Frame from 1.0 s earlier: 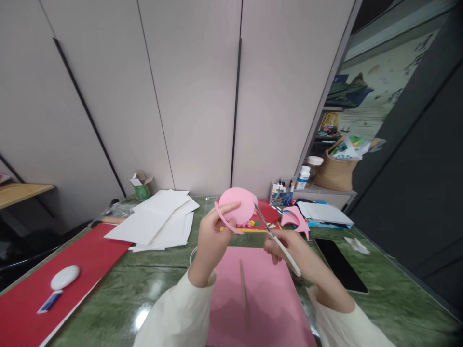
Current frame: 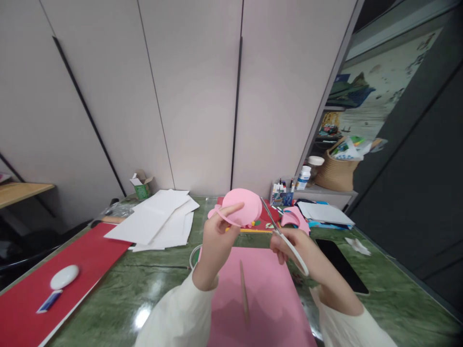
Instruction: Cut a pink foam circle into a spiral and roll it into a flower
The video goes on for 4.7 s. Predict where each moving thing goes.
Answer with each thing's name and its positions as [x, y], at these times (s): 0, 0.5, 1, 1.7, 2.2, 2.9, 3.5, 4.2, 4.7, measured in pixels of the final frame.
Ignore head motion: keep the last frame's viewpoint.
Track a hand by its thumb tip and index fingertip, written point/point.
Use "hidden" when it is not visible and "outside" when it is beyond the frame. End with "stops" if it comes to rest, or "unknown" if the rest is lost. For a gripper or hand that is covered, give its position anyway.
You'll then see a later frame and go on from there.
white-handled scissors: [279, 232] [279, 232] [278, 232] [278, 232] [277, 232] [277, 233] [277, 232] [316, 241] [324, 244]
right hand: [270, 238]/[275, 253] [270, 237]/[275, 253] [270, 237]/[276, 253] [269, 239]/[277, 254] [268, 239]/[274, 254] [268, 238]/[274, 253] [268, 238]/[276, 253] [322, 251]/[325, 254] unknown

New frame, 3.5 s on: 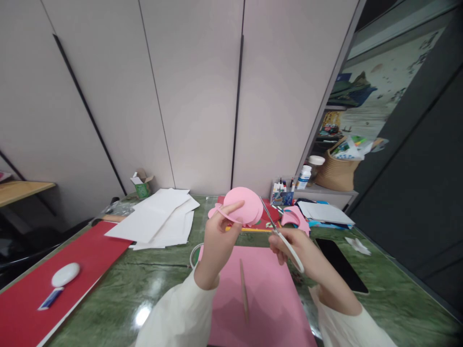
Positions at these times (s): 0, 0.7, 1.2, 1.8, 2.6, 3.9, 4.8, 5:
pink foam circle: [242, 205] [242, 204] [240, 202] [240, 202] [240, 203] [250, 212] [249, 208] [248, 207]
white-handled scissors: [277, 231] [316, 240] [324, 244] [333, 248] [276, 241] [283, 242] stops
left hand: [240, 219]/[242, 203] [241, 218]/[241, 202] [238, 217]/[238, 200] [239, 218]/[240, 202] [243, 216]/[239, 203] [253, 227]/[252, 210] [249, 223]/[251, 214] [254, 224]/[250, 211]
right hand: [269, 237]/[276, 252] [322, 251]/[325, 253] unknown

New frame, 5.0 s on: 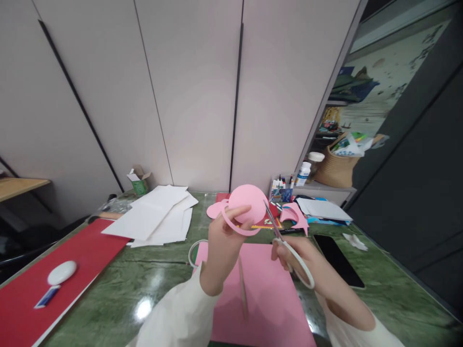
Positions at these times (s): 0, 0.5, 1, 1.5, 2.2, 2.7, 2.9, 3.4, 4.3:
right hand: [274, 245]/[276, 262] [274, 244]/[278, 262] [273, 243]/[275, 261] [272, 244]/[273, 260] [272, 243]/[271, 260] [270, 244]/[271, 261] [271, 242]/[270, 258] stops

